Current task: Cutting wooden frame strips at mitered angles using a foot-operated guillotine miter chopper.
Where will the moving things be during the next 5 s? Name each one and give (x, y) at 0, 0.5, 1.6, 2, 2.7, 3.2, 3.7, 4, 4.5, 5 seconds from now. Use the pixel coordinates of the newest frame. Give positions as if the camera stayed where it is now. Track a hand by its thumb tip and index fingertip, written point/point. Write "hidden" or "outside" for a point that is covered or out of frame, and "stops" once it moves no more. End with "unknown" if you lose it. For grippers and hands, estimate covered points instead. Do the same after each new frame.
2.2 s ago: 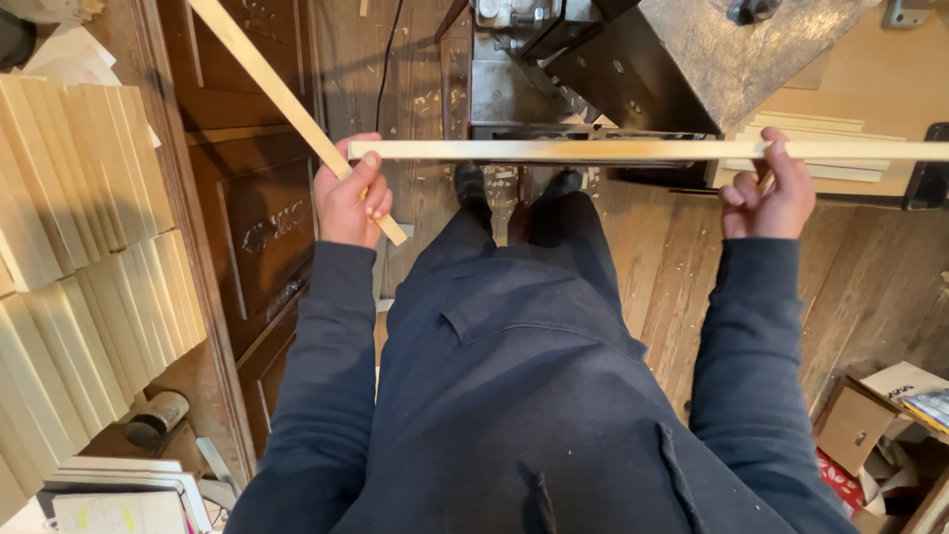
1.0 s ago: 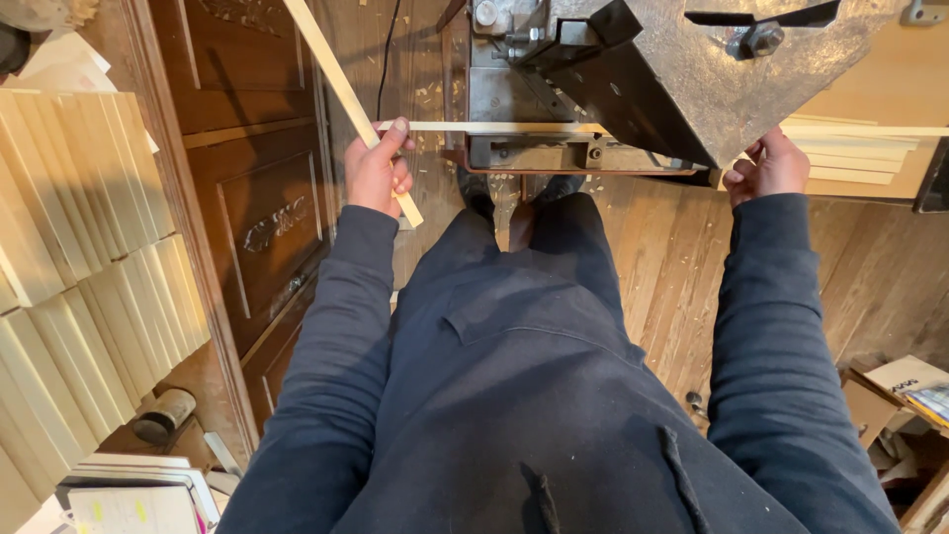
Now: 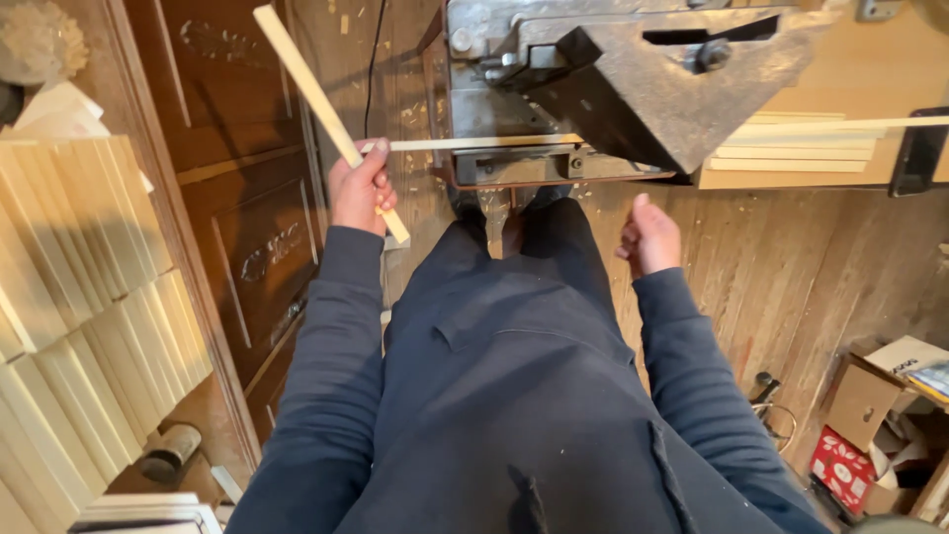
long thin wooden strip: (741, 128) (722, 117) (715, 118) (715, 118) (715, 118) (715, 118) (715, 118) (715, 118) (715, 118) (763, 127)
medium-length wooden strip: (331, 123) (318, 112) (827, 205) (814, 176) (854, 116) stops
short wooden strip: hidden hidden hidden hidden hidden hidden (763, 91) outside (726, 254) (416, 179)
small wooden block: hidden hidden hidden hidden hidden hidden hidden hidden (805, 237) (699, 193)
left hand: (383, 144)/(383, 147) (374, 140)/(369, 143) (646, 277)/(616, 269) (639, 240)/(609, 246) (666, 231)/(637, 241) (670, 250)/(642, 259) (660, 253)/(641, 255) (681, 254)/(674, 251) (681, 294)/(683, 265) (392, 231)/(381, 228)
right hand: (643, 195)/(640, 225) (622, 202)/(620, 229) (722, 221)/(706, 222) (774, 180)/(770, 198) (792, 157)/(806, 159) (791, 104)/(796, 84) (791, 90)/(778, 77) outside (755, 239)/(757, 229) (694, 130)/(688, 106)

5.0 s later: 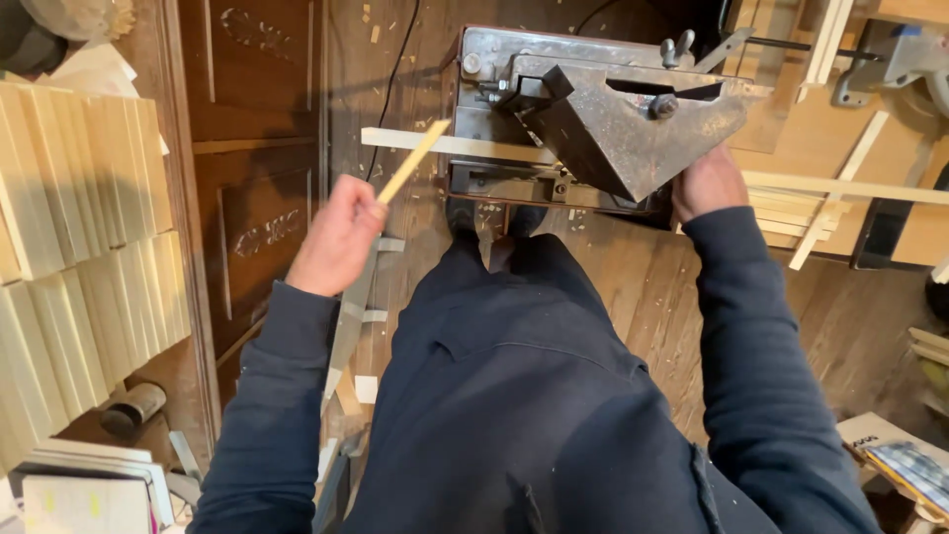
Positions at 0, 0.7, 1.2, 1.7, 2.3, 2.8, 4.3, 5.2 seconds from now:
long thin wooden strip: (749, 178) (752, 168) (756, 184) (747, 181) (695, 176) (577, 165) (593, 176) (581, 169)
short wooden strip: (411, 165) (380, 143) (449, 133) hidden hidden hidden hidden hidden
left hand: (379, 209)/(370, 205) (368, 178)/(374, 150) (435, 143)/(441, 139) (488, 171)/(468, 159) (467, 169)/(448, 162) (356, 147)/(352, 142) (377, 151)/(365, 145) (377, 168)/(377, 149)
right hand: (681, 167)/(677, 144) (681, 164)/(680, 161) (673, 173)/(672, 169) (668, 173)/(668, 167) (516, 242)/(501, 215) (476, 170)/(474, 156) (468, 176)/(465, 162) (465, 170)/(462, 154)

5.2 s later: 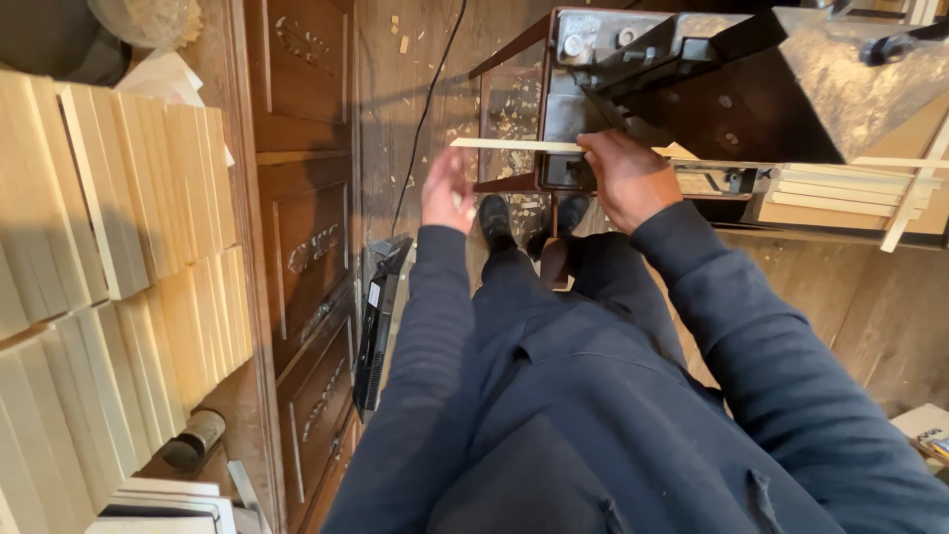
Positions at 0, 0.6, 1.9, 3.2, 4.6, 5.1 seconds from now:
long thin wooden strip: (690, 154) (853, 128) (864, 117) (887, 112) (903, 102) (888, 106)
short wooden strip: hidden (532, 272) (588, 123) (590, 116) (580, 115) (578, 117)
left hand: (456, 166)/(455, 147) (521, 275)/(535, 271) (577, 119)/(581, 118) (574, 128)/(566, 114) (571, 132)/(553, 116) (540, 113)/(549, 111)
right hand: (590, 158)/(583, 142) (610, 140)/(605, 126) (601, 175)/(607, 119) (612, 134)/(605, 109) (616, 142)/(601, 110) (617, 144)/(599, 112)

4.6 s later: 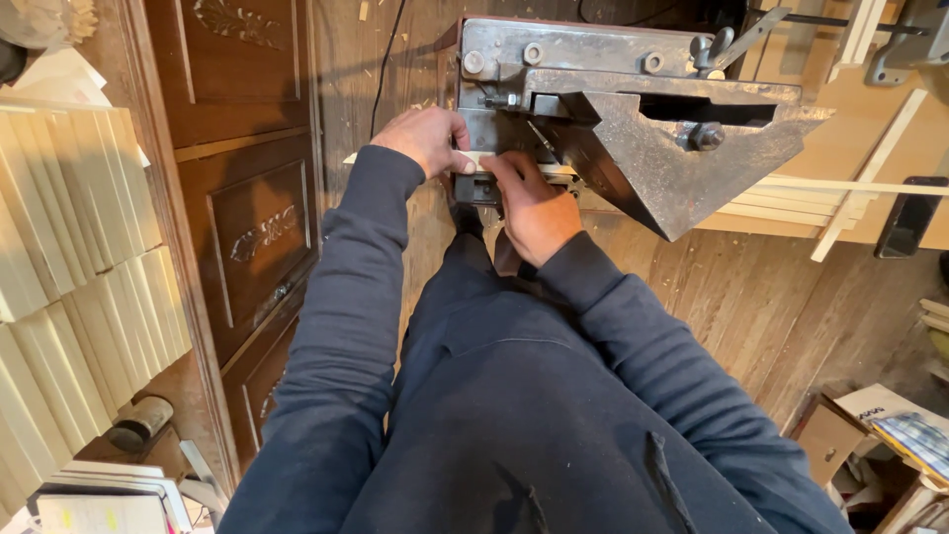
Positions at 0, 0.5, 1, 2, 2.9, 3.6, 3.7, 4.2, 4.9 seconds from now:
long thin wooden strip: (771, 181) (758, 182) (758, 179) (760, 177) (753, 182) (708, 221) (635, 210) (583, 211) (602, 218)
short wooden strip: (474, 159) (475, 159) (474, 159) (505, 165) (483, 166) hidden hidden hidden hidden
left hand: (471, 171)/(455, 152) (443, 148)/(454, 145) (443, 147)/(463, 146) (470, 163)/(468, 154) (470, 166)/(474, 153) (316, 174)/(301, 144) (343, 190)/(325, 158) (352, 166)/(346, 153) (396, 157)/(409, 144)
right hand: (505, 194)/(487, 162) (506, 194)/(486, 164) (508, 201)/(484, 163) (532, 260)/(512, 235) (489, 206)/(482, 177) (478, 191)/(474, 183) (476, 191)/(476, 184) (461, 199)/(465, 191) (470, 192)/(469, 183)

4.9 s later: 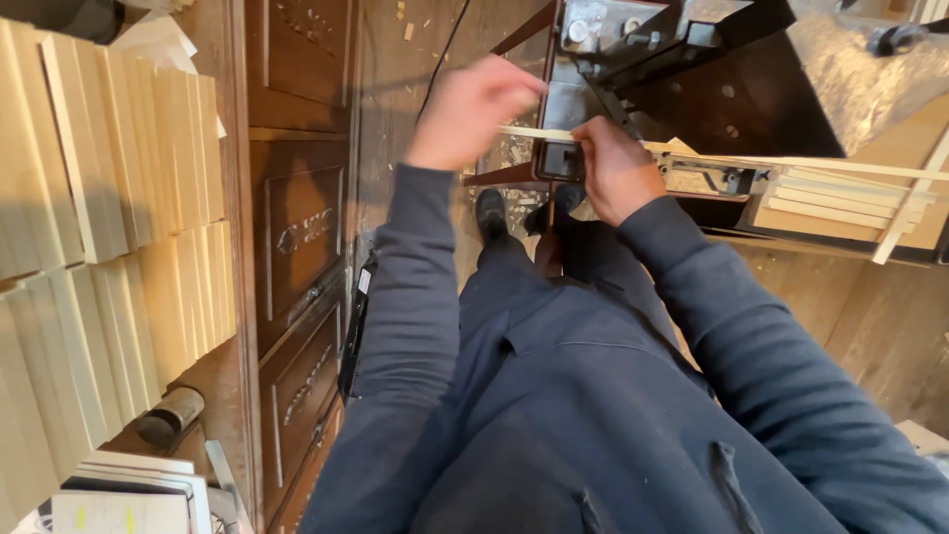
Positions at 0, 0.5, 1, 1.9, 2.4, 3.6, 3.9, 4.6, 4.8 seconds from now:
long thin wooden strip: (727, 160) (880, 113) (895, 117) (902, 122) (881, 124) (837, 149) (830, 149) (827, 150) (819, 151)
short wooden strip: hidden (581, 115) (602, 124) (603, 126) (607, 129) (621, 138) (626, 138) hidden hidden
left hand: (525, 98)/(535, 90) (571, 122)/(571, 116) (570, 123)/(569, 117) (573, 121)/(571, 117) (572, 125)/(569, 119) (601, 138)/(599, 128) (610, 136)/(610, 133) (627, 131)/(631, 129) (627, 133)/(626, 128)
right hand: (585, 142)/(582, 135) (602, 150)/(591, 114) (622, 170)/(634, 128) (628, 172)/(629, 161) (803, 179)/(796, 195) (773, 153)/(760, 156) (777, 154)/(763, 152) (771, 153)/(762, 157) (772, 152)/(758, 166)

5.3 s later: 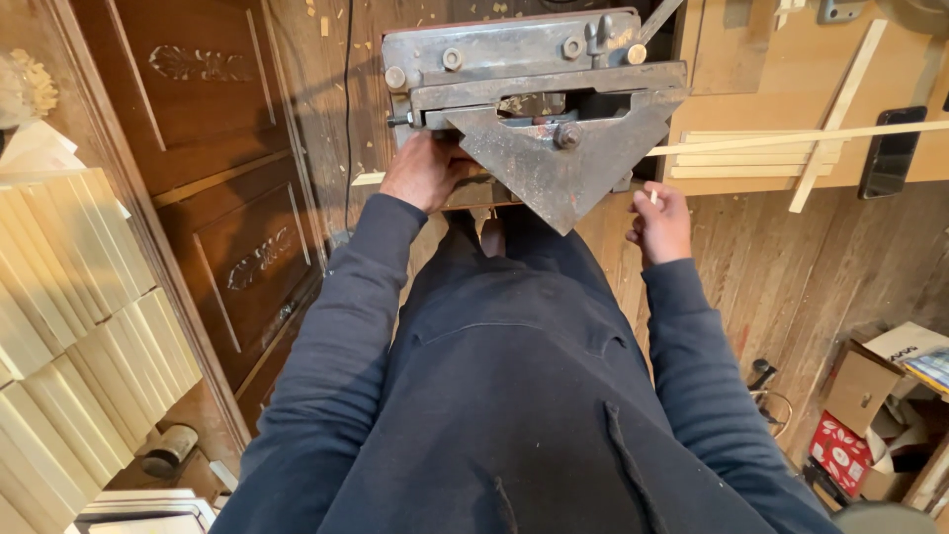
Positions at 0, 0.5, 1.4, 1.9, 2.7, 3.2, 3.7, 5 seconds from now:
long thin wooden strip: (675, 148) (717, 148) (686, 152) (679, 150) (676, 151) (671, 150) (664, 152) (655, 150)
small wooden block: (654, 196) (662, 162) hidden hidden hidden hidden hidden hidden
left hand: (473, 169)/(472, 161) (472, 173)/(460, 155) (468, 171)/(459, 155) (470, 168)/(462, 148) (469, 171)/(460, 146) (469, 167)/(462, 155) stops
right hand: (639, 196)/(647, 189) (661, 173)/(668, 141) (594, 156)/(593, 144) (580, 174)/(578, 153) (579, 171)/(576, 154) (576, 174)/(577, 154) (568, 173)/(573, 146) (564, 179)/(565, 152)

